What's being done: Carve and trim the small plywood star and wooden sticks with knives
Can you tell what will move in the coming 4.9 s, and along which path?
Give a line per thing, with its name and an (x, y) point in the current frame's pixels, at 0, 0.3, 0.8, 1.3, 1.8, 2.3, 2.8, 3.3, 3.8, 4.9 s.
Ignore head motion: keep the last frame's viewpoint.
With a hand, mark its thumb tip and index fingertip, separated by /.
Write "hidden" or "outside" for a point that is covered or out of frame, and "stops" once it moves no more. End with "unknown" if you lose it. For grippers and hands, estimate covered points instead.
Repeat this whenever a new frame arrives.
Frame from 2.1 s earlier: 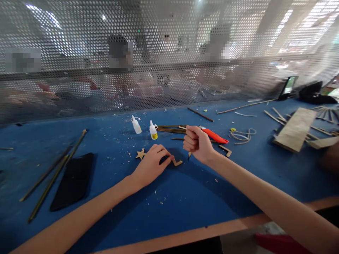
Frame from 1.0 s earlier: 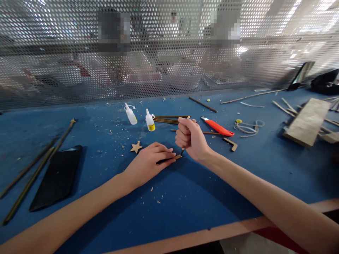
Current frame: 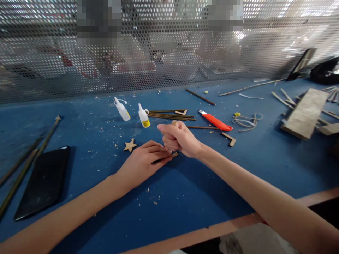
wooden-handled carving knife: (177, 139) (189, 135) (186, 138) (186, 138) (187, 137) (188, 137) (186, 135) (180, 138) (180, 134) (183, 144)
right hand: (159, 125)/(180, 138) (178, 112)/(195, 128) (176, 117)/(191, 133) (177, 118)/(191, 135) (178, 117)/(193, 133) (180, 116)/(194, 132) (177, 117)/(191, 132) (167, 119)/(182, 135) (169, 119)/(181, 127) (170, 121)/(186, 139)

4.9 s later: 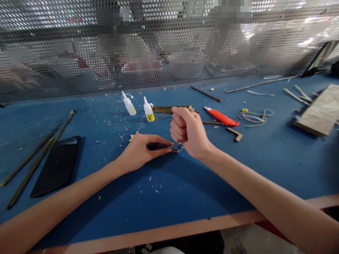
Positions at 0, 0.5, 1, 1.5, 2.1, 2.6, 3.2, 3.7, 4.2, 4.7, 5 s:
wooden-handled carving knife: (186, 131) (190, 130) (187, 131) (186, 131) (186, 130) (185, 131) (188, 129) (189, 128) (188, 130) (187, 129) (197, 133)
left hand: (172, 149)/(173, 145) (172, 149)/(173, 146) (170, 149)/(172, 146) (171, 150)/(172, 146) (170, 150)/(171, 147) (171, 151)/(171, 147) (170, 150)/(171, 147) (171, 150)/(171, 148) (171, 150)/(171, 149) (171, 151)/(171, 150) (166, 156)/(173, 156)
right hand: (173, 108)/(189, 126) (181, 106)/(196, 125) (177, 109)/(192, 128) (176, 109)/(191, 128) (178, 108)/(192, 126) (175, 110)/(189, 129) (181, 107)/(195, 126) (180, 106)/(194, 126) (179, 109)/(193, 128) (179, 106)/(193, 125) (182, 134)/(187, 139)

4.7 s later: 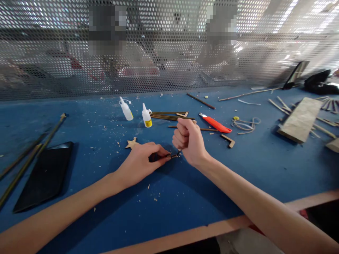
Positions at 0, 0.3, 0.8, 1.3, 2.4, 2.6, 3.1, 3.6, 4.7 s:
wooden-handled carving knife: (186, 138) (196, 141) (204, 157) (207, 160) (205, 143) (214, 135) (192, 139) (188, 138) (191, 142)
left hand: (169, 158)/(169, 157) (166, 164)/(173, 164) (166, 161)/(175, 155) (169, 163)/(173, 161) (170, 160)/(176, 156) (171, 161)/(177, 157) (173, 161)/(176, 157) (173, 160)/(176, 156) (173, 163)/(174, 164)
right hand: (178, 116)/(192, 134) (181, 143)/(186, 147) (189, 154)/(181, 150) (189, 155)/(184, 153) (187, 144)/(193, 147) (199, 127)/(211, 141) (182, 115)/(200, 134) (179, 117)/(197, 135) (186, 119)/(194, 139)

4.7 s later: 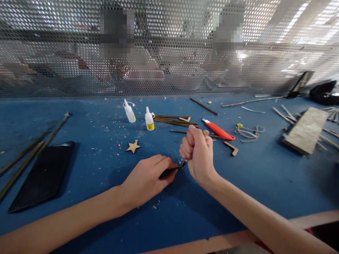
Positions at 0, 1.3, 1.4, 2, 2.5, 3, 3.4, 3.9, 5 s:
small L-shaped plywood piece: (178, 168) (177, 169) (178, 170) (178, 169) (176, 166) (177, 165) (182, 167) (170, 145) (177, 158)
wooden-handled carving knife: (194, 149) (194, 156) (195, 156) (193, 156) (189, 156) (229, 124) (211, 144) hidden (192, 139)
left hand: (174, 169)/(175, 170) (175, 173)/(175, 173) (175, 172)/(175, 172) (175, 171)/(174, 173) (173, 170)/(174, 171) (175, 169)/(175, 169) (176, 169)/(178, 168) (166, 146)/(164, 144) (172, 158)/(175, 156)
right hand: (190, 125)/(198, 146) (194, 127)/(198, 151) (192, 128)/(197, 152) (192, 128)/(196, 154) (181, 132)/(192, 157) (232, 84)/(246, 121) (197, 123)/(215, 143) unknown

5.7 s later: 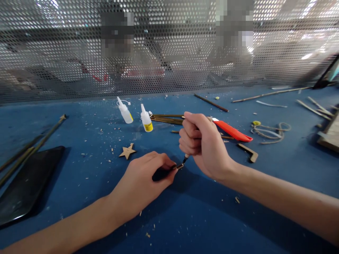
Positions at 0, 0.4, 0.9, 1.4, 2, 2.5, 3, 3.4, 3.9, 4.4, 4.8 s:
wooden-handled carving knife: (197, 142) (195, 142) (191, 147) (201, 134) (195, 142) (195, 141) (191, 144) (192, 143) (196, 140) stops
right hand: (184, 113)/(202, 136) (182, 115)/(198, 138) (176, 122)/(198, 148) (190, 107)/(208, 130) (182, 113)/(201, 137) (184, 113)/(200, 136) (178, 118)/(197, 145) (182, 117)/(199, 141) (185, 113)/(201, 136) (183, 112)/(201, 136) (181, 113)/(199, 137)

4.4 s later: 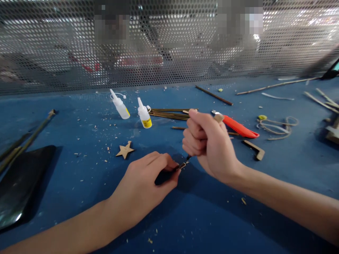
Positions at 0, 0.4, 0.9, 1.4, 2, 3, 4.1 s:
wooden-handled carving knife: (202, 140) (204, 141) (203, 141) (202, 141) (203, 144) (197, 151) (204, 142)
right hand: (189, 108)/(210, 136) (188, 109)/(208, 137) (189, 107)/(208, 138) (189, 109)/(207, 139) (187, 115)/(209, 144) (176, 130)/(205, 154) (188, 112)/(205, 137)

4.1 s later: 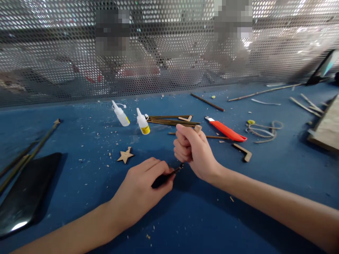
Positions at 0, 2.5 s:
small L-shaped plywood piece: (176, 171) (170, 169)
wooden-handled carving knife: (190, 147) (187, 126)
red utility knife: (226, 131) (202, 176)
left hand: (170, 173)/(171, 178) (173, 192)/(181, 182)
right hand: (176, 121)/(192, 142) (203, 182)/(186, 163)

